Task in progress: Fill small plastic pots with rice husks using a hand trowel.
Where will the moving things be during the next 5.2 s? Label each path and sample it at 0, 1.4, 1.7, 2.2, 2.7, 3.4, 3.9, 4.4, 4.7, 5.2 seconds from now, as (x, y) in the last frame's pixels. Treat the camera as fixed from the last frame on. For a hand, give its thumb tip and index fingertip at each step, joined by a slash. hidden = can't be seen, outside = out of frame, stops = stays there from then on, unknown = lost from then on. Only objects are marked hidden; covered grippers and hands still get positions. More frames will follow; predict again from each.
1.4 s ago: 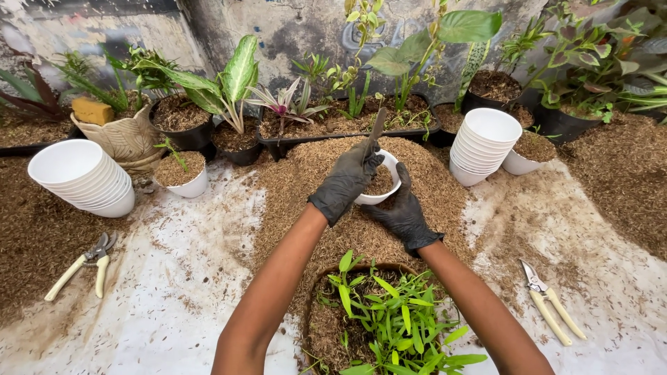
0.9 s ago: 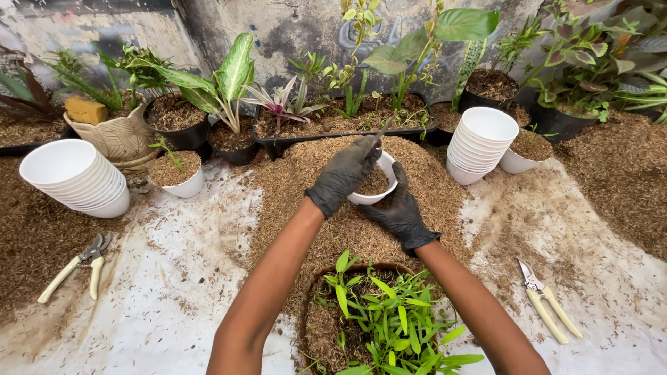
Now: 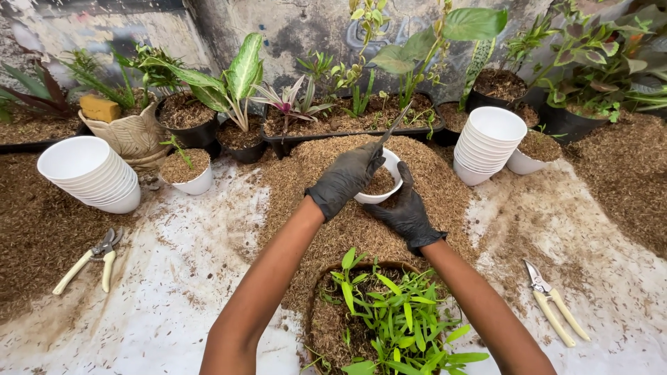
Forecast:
dark hand trowel: (384, 139) (379, 136) (382, 138) (379, 140) (393, 156) (378, 139) (380, 151) (381, 150) (384, 155) (392, 158)
left hand: (383, 164)/(380, 154) (384, 169)/(380, 164) (385, 167)/(377, 160) (377, 169)/(369, 165) (396, 174)/(392, 167) (384, 156)/(378, 149) (368, 168)/(369, 157) (376, 173)/(373, 163) (386, 171)/(379, 163) (399, 167)/(393, 161)

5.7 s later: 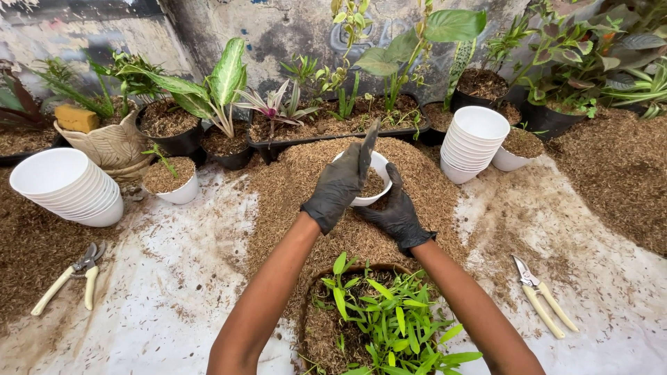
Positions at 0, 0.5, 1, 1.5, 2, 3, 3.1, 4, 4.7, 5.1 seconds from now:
dark hand trowel: (367, 149) (362, 131) (364, 135) (361, 144) (373, 143) (368, 152) (369, 148) (367, 145) (355, 137) (366, 145)
left hand: (370, 165)/(365, 150) (371, 161)/(362, 155) (383, 158)/(378, 154) (368, 161)/(361, 150) (362, 167)/(356, 150) (363, 174)/(359, 166) (368, 171)/(362, 164) (370, 164)/(363, 155) (362, 162)/(354, 155) (375, 167)/(366, 155)

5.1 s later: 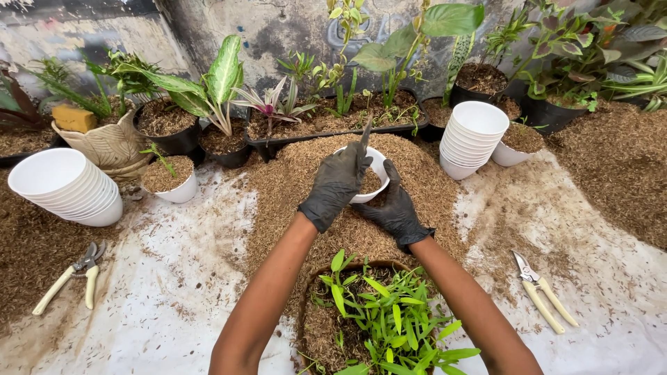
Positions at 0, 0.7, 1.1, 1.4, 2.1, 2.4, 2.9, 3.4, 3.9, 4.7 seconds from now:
dark hand trowel: (364, 141) (355, 142) (350, 139) (358, 134) (377, 138) (378, 144) (366, 153) (372, 144) (366, 147) (364, 147)
left hand: (373, 163)/(364, 151) (370, 166)/(362, 147) (371, 158)/(365, 147) (377, 157)/(367, 149) (381, 165)/(377, 153) (380, 165)/(379, 154) (371, 174)/(364, 168) (375, 173)/(369, 155) (363, 174)/(357, 167) (359, 168)/(354, 161)

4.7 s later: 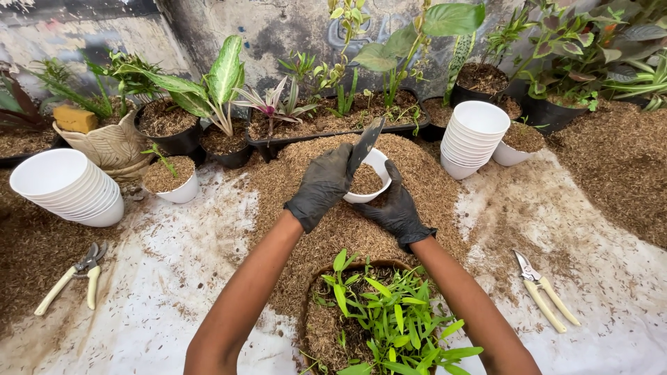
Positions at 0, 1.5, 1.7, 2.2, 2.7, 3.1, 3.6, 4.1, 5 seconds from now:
dark hand trowel: (363, 147) (335, 137) (357, 132) (347, 144) (371, 135) (369, 130) (352, 132) (369, 133) (363, 145)
left hand: (357, 168)/(353, 160) (361, 161)/(360, 148) (366, 153)/(360, 143) (361, 156)/(353, 151) (375, 159)/(369, 154) (373, 155)/(366, 152) (355, 162)/(348, 153) (362, 162)/(359, 151) (363, 165)/(354, 162)

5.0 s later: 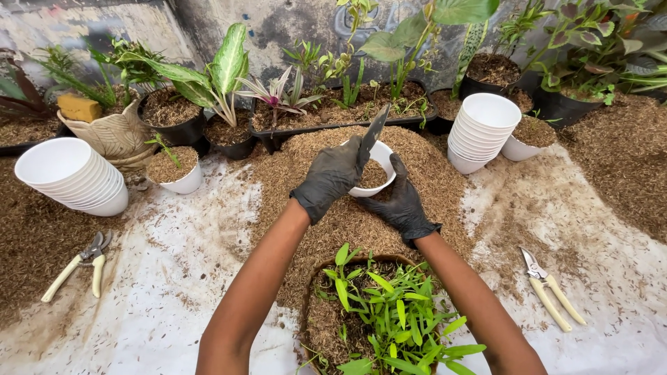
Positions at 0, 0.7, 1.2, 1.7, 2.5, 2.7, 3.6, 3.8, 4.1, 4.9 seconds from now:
dark hand trowel: (370, 138) (375, 138) (366, 136) (374, 137) (386, 130) (373, 131) (378, 135) (364, 135) (367, 132) (370, 128)
left hand: (369, 158)/(360, 154) (365, 161)/(362, 149) (375, 156)/(366, 147) (385, 160)/(377, 152) (390, 151)/(382, 142) (389, 153)/(379, 139) (387, 161)/(376, 145) (379, 163)/(371, 150) (384, 160)/(374, 139) (387, 161)/(381, 143)

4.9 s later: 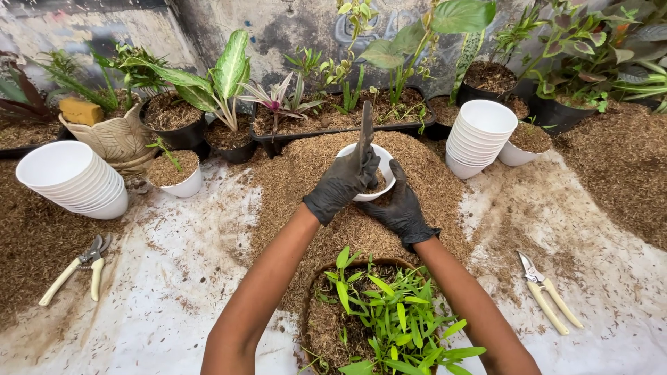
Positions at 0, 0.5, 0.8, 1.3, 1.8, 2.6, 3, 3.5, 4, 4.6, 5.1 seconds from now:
dark hand trowel: (366, 132) (363, 142) (368, 149) (365, 140) (359, 141) (366, 134) (366, 140) (374, 146) (368, 147) (378, 152) (379, 153)
left hand: (383, 165)/(377, 147) (372, 170)/(366, 159) (365, 166)/(357, 162) (371, 172)/(363, 158) (371, 158)/(358, 154) (374, 159)/(368, 143) (379, 157)/(370, 146) (382, 162)/(375, 145) (379, 169)/(376, 156) stops

